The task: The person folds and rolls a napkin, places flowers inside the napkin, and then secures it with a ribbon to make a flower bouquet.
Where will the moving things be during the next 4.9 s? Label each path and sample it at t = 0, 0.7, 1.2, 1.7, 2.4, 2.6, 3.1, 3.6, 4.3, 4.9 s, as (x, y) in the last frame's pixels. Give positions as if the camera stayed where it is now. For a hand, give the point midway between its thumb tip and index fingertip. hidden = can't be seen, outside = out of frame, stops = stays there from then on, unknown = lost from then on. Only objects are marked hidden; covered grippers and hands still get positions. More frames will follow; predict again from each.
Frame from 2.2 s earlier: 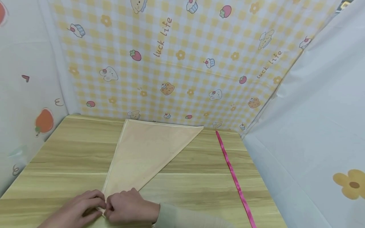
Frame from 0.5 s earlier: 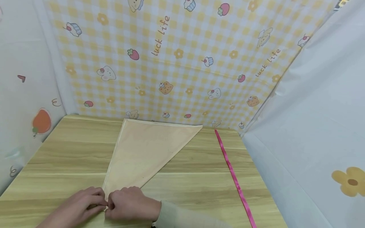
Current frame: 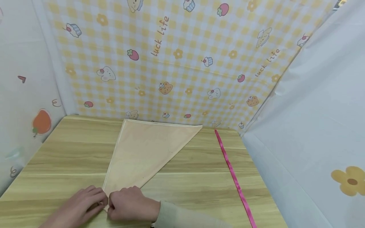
left hand: (103, 209) (105, 208) (108, 204) (108, 205) (111, 203) (109, 204) (112, 201) (113, 200) (115, 196) (116, 194)
right hand: (112, 213) (110, 216) (115, 211) (114, 209) (116, 208) (114, 207) (115, 205) (118, 205) (124, 202) (119, 203)

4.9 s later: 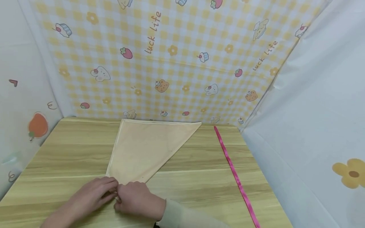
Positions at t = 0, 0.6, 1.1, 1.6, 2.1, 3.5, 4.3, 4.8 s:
left hand: (114, 197) (115, 196) (114, 196) (117, 193) (120, 191) (118, 191) (120, 188) (121, 186)
right hand: (118, 205) (120, 202) (123, 201) (124, 200) (123, 197) (123, 195) (125, 193) (127, 196)

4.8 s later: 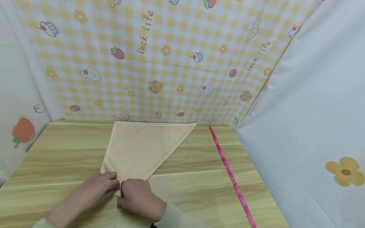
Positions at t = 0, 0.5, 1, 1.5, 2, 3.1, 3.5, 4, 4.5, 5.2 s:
peach cloth napkin: (136, 149) (137, 149) (137, 148) (138, 148) (138, 147) (141, 146) (141, 145) stops
left hand: (114, 192) (115, 191) (117, 189) (117, 187) (122, 185) (123, 183) (125, 181) (126, 177) (129, 177) (130, 176)
right hand: (120, 202) (123, 196) (122, 195) (127, 195) (127, 187) (132, 190) (130, 186) (134, 184) (133, 184) (136, 182)

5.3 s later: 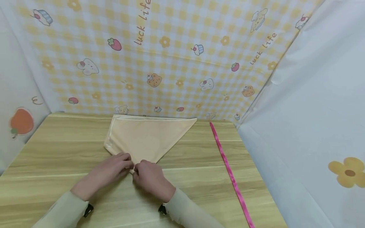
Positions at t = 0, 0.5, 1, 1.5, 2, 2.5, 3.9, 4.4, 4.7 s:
peach cloth napkin: (140, 137) (141, 137) (142, 136) (142, 136) (144, 135) (145, 134) (148, 133) stops
left hand: (127, 171) (130, 167) (131, 168) (134, 165) (134, 163) (138, 161) (143, 156) stops
right hand: (133, 176) (136, 174) (138, 174) (138, 170) (140, 169) (141, 167) (148, 166) (149, 161) (150, 161)

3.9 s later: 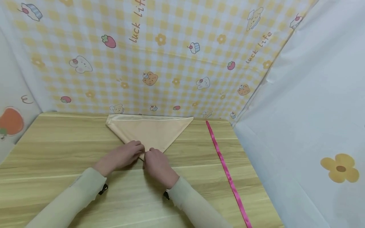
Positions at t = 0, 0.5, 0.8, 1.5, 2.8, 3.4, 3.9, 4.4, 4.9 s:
peach cloth napkin: (144, 132) (145, 132) (146, 132) (143, 135) (140, 139) (140, 139) stops
left hand: (139, 156) (138, 155) (139, 155) (141, 159) (140, 164) (142, 160) (144, 156) (145, 156) (147, 152)
right hand: (145, 165) (145, 161) (146, 161) (148, 163) (147, 166) (149, 162) (151, 161) (152, 160) (152, 157)

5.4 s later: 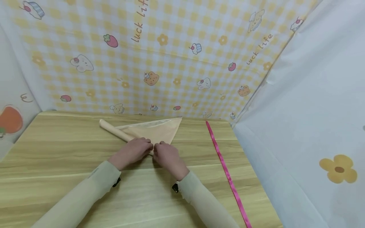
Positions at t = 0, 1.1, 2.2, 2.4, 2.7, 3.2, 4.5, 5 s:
peach cloth napkin: (142, 134) (134, 139) (132, 141) (131, 143) (127, 145) (126, 145) (127, 141) (126, 141)
left hand: (147, 152) (147, 154) (146, 156) (146, 155) (145, 154) (143, 150) (144, 145) (144, 146)
right hand: (152, 154) (152, 155) (152, 156) (151, 155) (151, 153) (151, 151) (152, 143) (152, 146)

